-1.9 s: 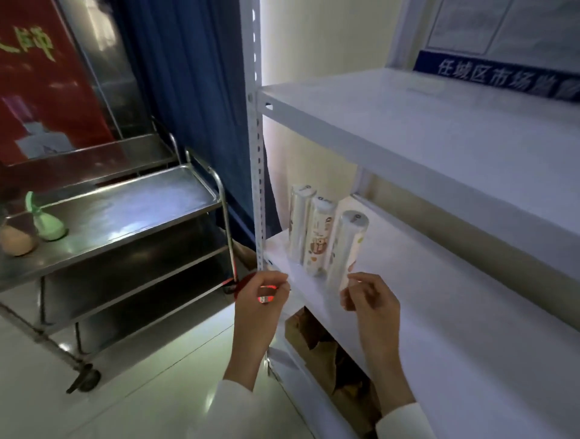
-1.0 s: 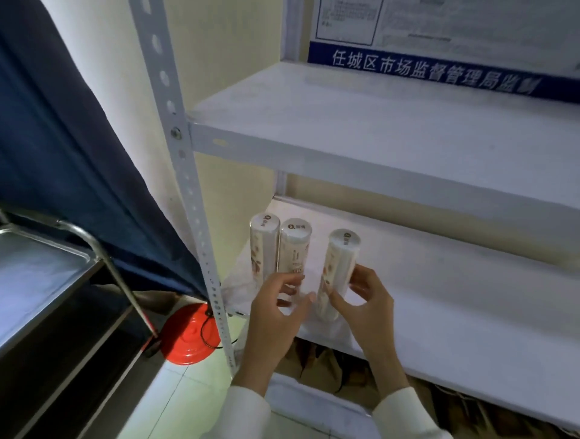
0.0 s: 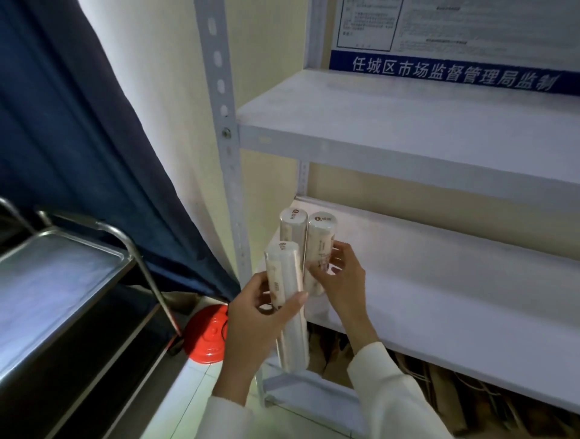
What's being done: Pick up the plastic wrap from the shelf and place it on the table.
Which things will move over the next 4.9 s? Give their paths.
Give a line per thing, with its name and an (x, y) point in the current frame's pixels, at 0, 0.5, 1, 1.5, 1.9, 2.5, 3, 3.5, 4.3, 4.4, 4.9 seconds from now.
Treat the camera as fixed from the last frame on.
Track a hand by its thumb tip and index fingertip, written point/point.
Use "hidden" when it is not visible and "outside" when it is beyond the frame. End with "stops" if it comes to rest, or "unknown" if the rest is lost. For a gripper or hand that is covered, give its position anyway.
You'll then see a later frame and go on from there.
white plastic wrap roll: (288, 306) (371, 333) outside outside outside outside outside hidden hidden hidden hidden
white plastic wrap roll: (318, 253) (423, 301) outside outside outside outside hidden hidden hidden hidden hidden
left hand: (306, 296)/(288, 274) (388, 316)/(371, 294) outside outside outside outside unknown
right hand: (305, 264)/(325, 245) (416, 300)/(428, 285) outside outside unknown

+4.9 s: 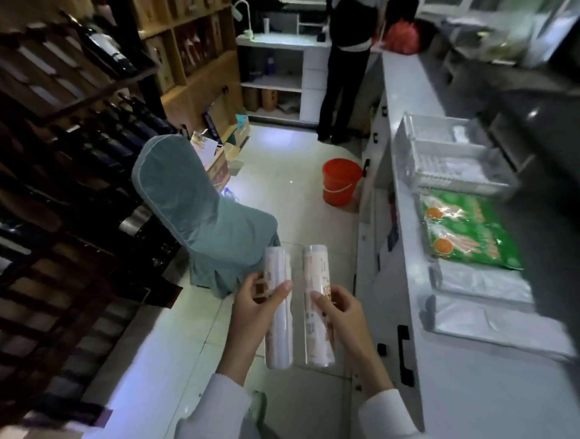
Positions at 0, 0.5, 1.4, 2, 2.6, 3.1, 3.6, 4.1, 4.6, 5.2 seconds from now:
white plastic wrap roll: (278, 308) (330, 243) (492, 257) (495, 230) (522, 306) (511, 376) (500, 373) (507, 371) stops
white plastic wrap roll: (318, 305) (367, 260) (529, 285) (523, 239) (552, 323) (528, 405) (511, 400) stops
left hand: (290, 284)/(276, 272) (344, 223)/(336, 211) (527, 242)/(518, 236) (527, 214)/(522, 216) (553, 297)/(548, 303) (544, 383)/(551, 368) (531, 379)/(552, 368) (523, 370)/(554, 368) (532, 346)/(546, 348) (493, 364)/(501, 369)
right hand: (314, 293)/(313, 291) (365, 247)/(368, 250) (542, 270)/(539, 273) (535, 225)/(533, 235) (570, 314)/(570, 322) (547, 397)/(542, 407) (529, 395)/(527, 406) (544, 407)/(558, 428) (521, 404)/(532, 422) (462, 435)/(473, 436)

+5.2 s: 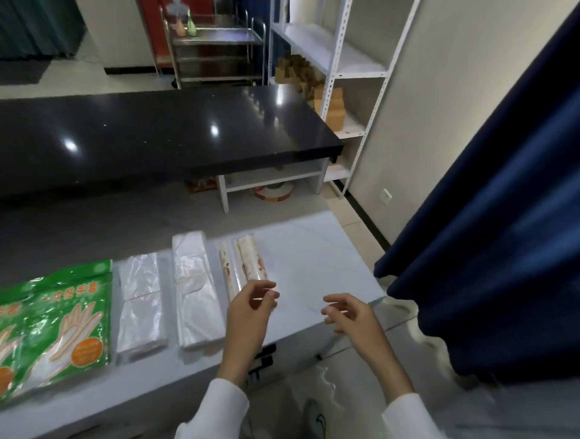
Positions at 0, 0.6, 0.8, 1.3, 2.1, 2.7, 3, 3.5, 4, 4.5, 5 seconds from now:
left hand: (271, 292)/(275, 287) (433, 269)/(435, 266) (463, 259)/(466, 256) (437, 203)/(443, 201) (396, 139)/(400, 136) (343, 104)/(346, 100) (315, 83)/(317, 80) (272, 60)/(275, 57) (245, 48)/(247, 45) (238, 27)/(240, 25) (258, 15)/(260, 13)
right hand: (327, 308)/(324, 300) (474, 290)/(470, 281) (504, 285)/(500, 276) (478, 224)/(474, 217) (422, 134)/(419, 131) (365, 103)/(363, 100) (336, 86)/(332, 85) (289, 60)/(286, 60) (259, 50)/(256, 46) (259, 28)/(256, 26) (279, 16)/(278, 13)

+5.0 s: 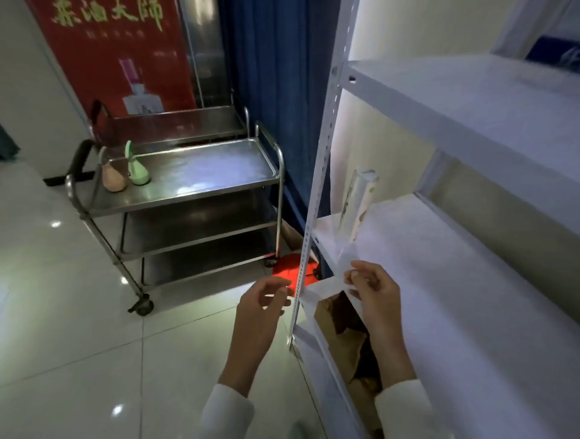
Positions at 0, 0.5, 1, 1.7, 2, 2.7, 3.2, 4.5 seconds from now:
white plastic wrap roll: (357, 206) (360, 203) (364, 228) outside hidden hidden hidden hidden
left hand: (282, 289)/(290, 285) (306, 234)/(312, 229) (309, 237)/(313, 232) outside unknown
right hand: (354, 272)/(351, 265) (340, 219)/(368, 206) (348, 233)/(372, 232) outside unknown

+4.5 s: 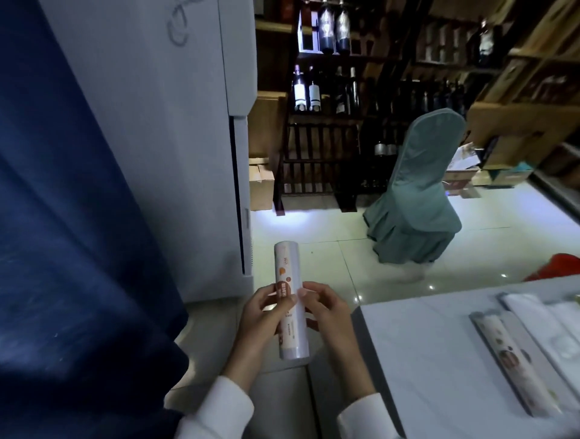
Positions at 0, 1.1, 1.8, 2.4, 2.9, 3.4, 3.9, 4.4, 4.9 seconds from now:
white plastic wrap roll: (290, 300) (401, 178) (487, 197) (562, 300) (542, 366) (510, 360) (497, 359) stops
left hand: (295, 295)/(288, 286) (412, 169)/(405, 166) (491, 193)/(495, 191) (563, 293)/(573, 300) (532, 345)/(558, 360) (513, 349)/(560, 374) (516, 349)/(561, 376) (520, 348)/(556, 373) (548, 356)/(568, 371)
right hand: (302, 292)/(301, 286) (412, 176)/(412, 175) (499, 196)/(499, 200) outside (566, 381)/(554, 398) (526, 370)/(516, 383) (512, 370)/(502, 379) (517, 387)/(503, 384) (525, 393)/(526, 393)

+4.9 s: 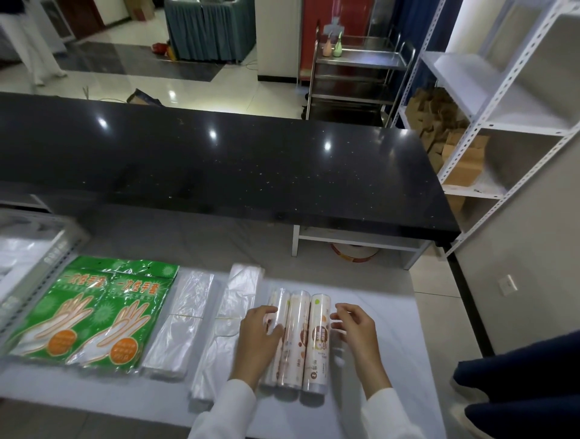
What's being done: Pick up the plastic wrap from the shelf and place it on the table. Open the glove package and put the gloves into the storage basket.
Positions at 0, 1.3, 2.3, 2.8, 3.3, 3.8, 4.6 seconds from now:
green disposable glove package: (123, 316) (123, 316) (123, 316) (123, 316) (104, 308) (107, 296) (132, 298)
left hand: (280, 325)/(279, 308) (138, 360)/(140, 353) (59, 316)/(64, 309) (91, 313)/(101, 300) (86, 306)/(105, 294) (86, 312)/(107, 286) (92, 352)/(113, 313)
right hand: (339, 308)/(335, 309) (235, 314)/(228, 310) (139, 285)/(139, 282) (146, 308)/(156, 300) (96, 304)/(115, 301) (114, 300)/(117, 291) (143, 331)/(147, 325)

